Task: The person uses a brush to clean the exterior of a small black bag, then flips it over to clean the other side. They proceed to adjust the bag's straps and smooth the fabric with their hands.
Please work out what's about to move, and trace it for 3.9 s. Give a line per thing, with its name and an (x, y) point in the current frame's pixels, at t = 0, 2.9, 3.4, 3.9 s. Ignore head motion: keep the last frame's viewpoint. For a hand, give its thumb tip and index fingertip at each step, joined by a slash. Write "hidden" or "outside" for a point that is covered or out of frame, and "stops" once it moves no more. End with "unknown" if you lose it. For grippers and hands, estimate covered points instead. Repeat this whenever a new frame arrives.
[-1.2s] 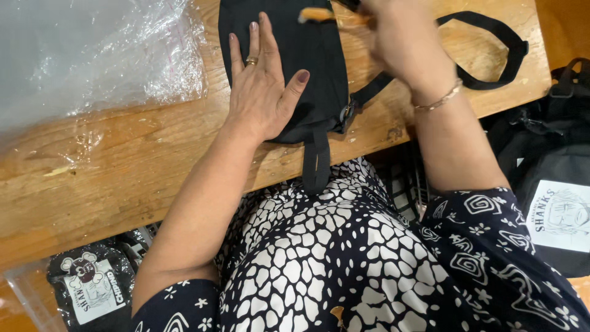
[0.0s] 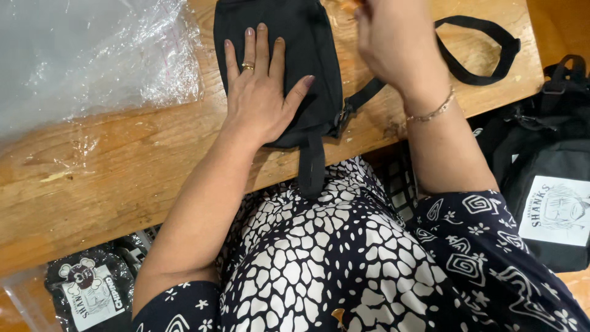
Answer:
small black bag with flower print and strap: (280, 70) (266, 79) (274, 39) (291, 65)
left hand: (308, 78)/(280, 38) (206, 38)/(189, 2) (131, 1)/(189, 20) (217, 29)/(208, 29)
right hand: (342, 15)/(337, 11) (310, 8)/(319, 13) unknown

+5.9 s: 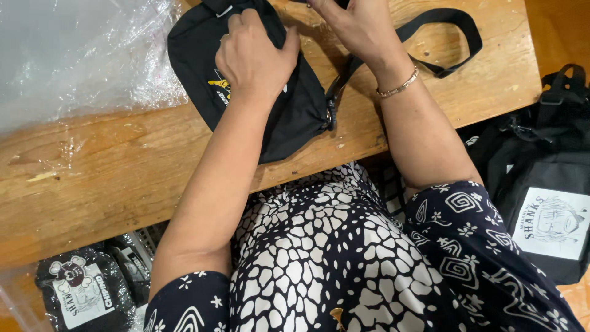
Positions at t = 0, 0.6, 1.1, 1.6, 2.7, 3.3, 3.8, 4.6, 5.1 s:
small black bag with flower print and strap: (256, 81) (256, 83) (253, 84) (256, 83) (265, 90) (270, 91) stops
left hand: (293, 29)/(260, 35) (265, 36)/(255, 45) (255, 26)/(243, 41) (262, 29)/(251, 42) (272, 41)/(260, 39) (276, 23)/(271, 36) (275, 27)/(266, 17) (273, 22)/outside (273, 6)/outside

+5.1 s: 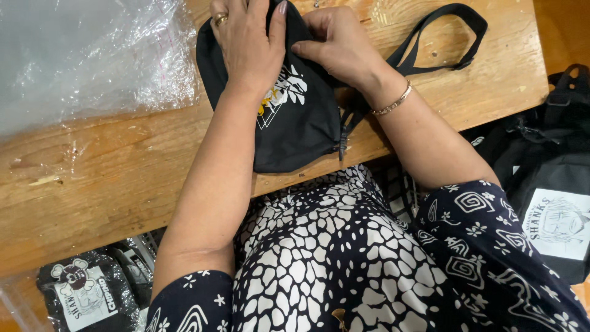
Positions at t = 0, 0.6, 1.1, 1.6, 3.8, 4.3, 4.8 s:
left hand: (279, 6)/outside (282, 18)/outside (324, 50)/outside (327, 60)/outside (333, 59)/(307, 69) (319, 46)/(295, 69) (316, 46)/(297, 66)
right hand: (295, 50)/(303, 49) (309, 81)/(289, 41) (373, 111)/(358, 69) (392, 57)/(379, 54) unknown

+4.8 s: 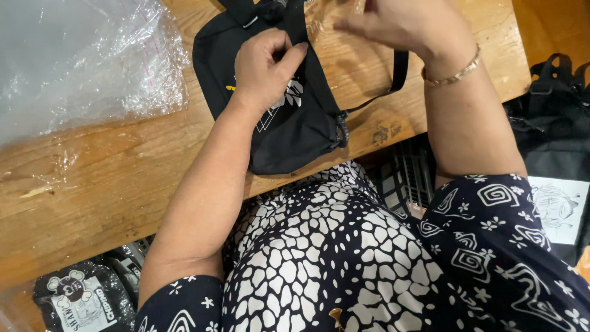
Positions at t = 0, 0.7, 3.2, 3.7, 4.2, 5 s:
left hand: (302, 46)/(284, 67) (307, 57)/(288, 72) (307, 63)/(288, 72) (319, 57)/(291, 75) (335, 61)/(303, 70) (331, 78)/(300, 63)
right hand: (340, 51)/(344, 26) (287, 30)/(307, 27) unknown

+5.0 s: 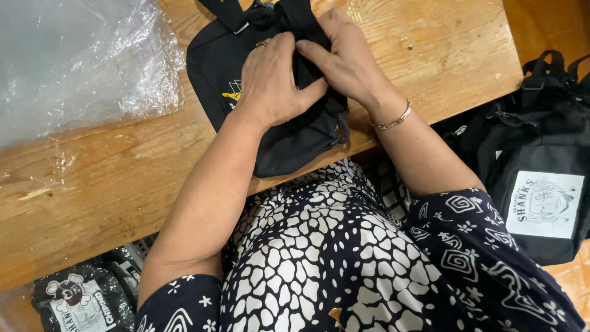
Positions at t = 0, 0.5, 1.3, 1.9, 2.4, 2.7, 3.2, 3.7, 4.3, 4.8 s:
left hand: (323, 75)/(292, 61) (291, 55)/(272, 34) (279, 54)/(272, 38) (292, 52)/(278, 38) (274, 36)/(265, 21) (279, 38)/(269, 17) (276, 42)/outside (275, 40)/outside (279, 47)/(280, 7) (287, 45)/(282, 11)
right hand: (302, 43)/(307, 45) (317, 30)/(325, 41) (300, 44)/(307, 14) (293, 58)/(304, 73) (301, 56)/(308, 54) (285, 57)/(300, 55) (281, 61)/(251, 40) (292, 88)/(274, 69) (289, 81)/(285, 65) (274, 67)/(284, 61)

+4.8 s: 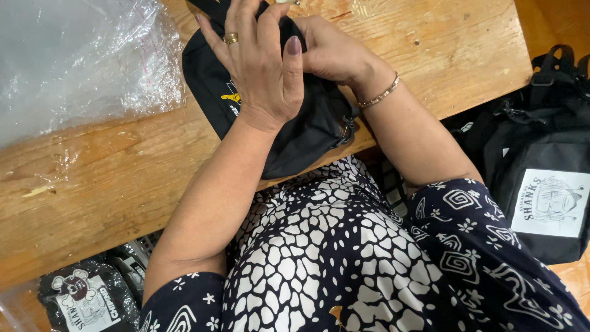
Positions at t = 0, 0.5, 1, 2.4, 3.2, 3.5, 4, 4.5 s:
left hand: (292, 42)/(287, 7) (302, 34)/outside (305, 34)/outside (304, 33)/outside (300, 27)/outside (297, 29)/outside (302, 44)/outside (277, 39)/outside
right hand: (278, 64)/(288, 58) (278, 49)/(269, 47) (286, 49)/(273, 21) (314, 70)/(313, 66) (303, 61)/(308, 65) (291, 53)/(294, 44) (294, 61)/(254, 49) (289, 58)/(280, 50)

